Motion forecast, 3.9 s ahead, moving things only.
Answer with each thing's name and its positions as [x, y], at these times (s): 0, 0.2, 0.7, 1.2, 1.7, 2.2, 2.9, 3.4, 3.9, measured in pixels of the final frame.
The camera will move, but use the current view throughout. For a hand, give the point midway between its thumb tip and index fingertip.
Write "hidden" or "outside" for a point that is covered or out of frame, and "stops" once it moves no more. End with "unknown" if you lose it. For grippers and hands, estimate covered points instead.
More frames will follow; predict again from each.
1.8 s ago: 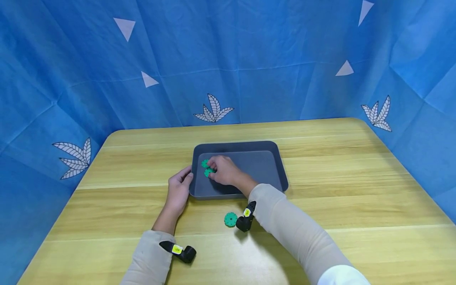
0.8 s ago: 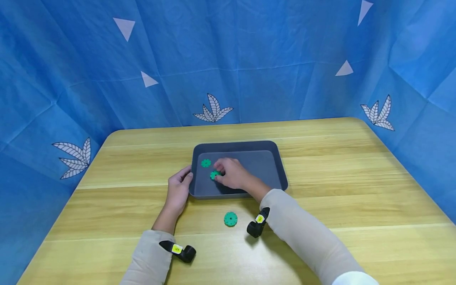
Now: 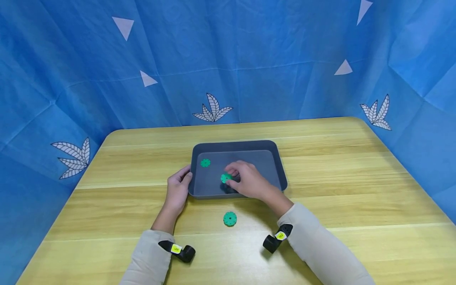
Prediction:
green snowflake disc: [226, 178] [228, 180] [231, 182] [230, 194] [229, 215] stops
right hand: [227, 176] [229, 178] [233, 182] [231, 196] [229, 217] [231, 219] [230, 218] [224, 202] [222, 169]

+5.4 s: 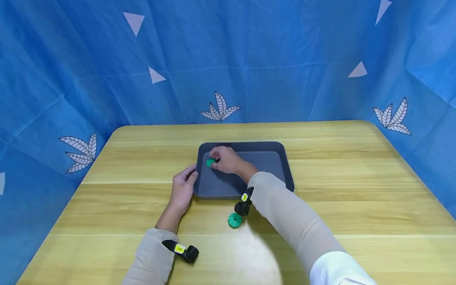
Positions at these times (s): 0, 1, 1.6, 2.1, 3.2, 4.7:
green snowflake disc: [211, 162] [212, 165] [220, 169] [229, 179] [236, 216] [236, 220]
right hand: [212, 161] [213, 163] [222, 168] [230, 178] [237, 218] [236, 222]

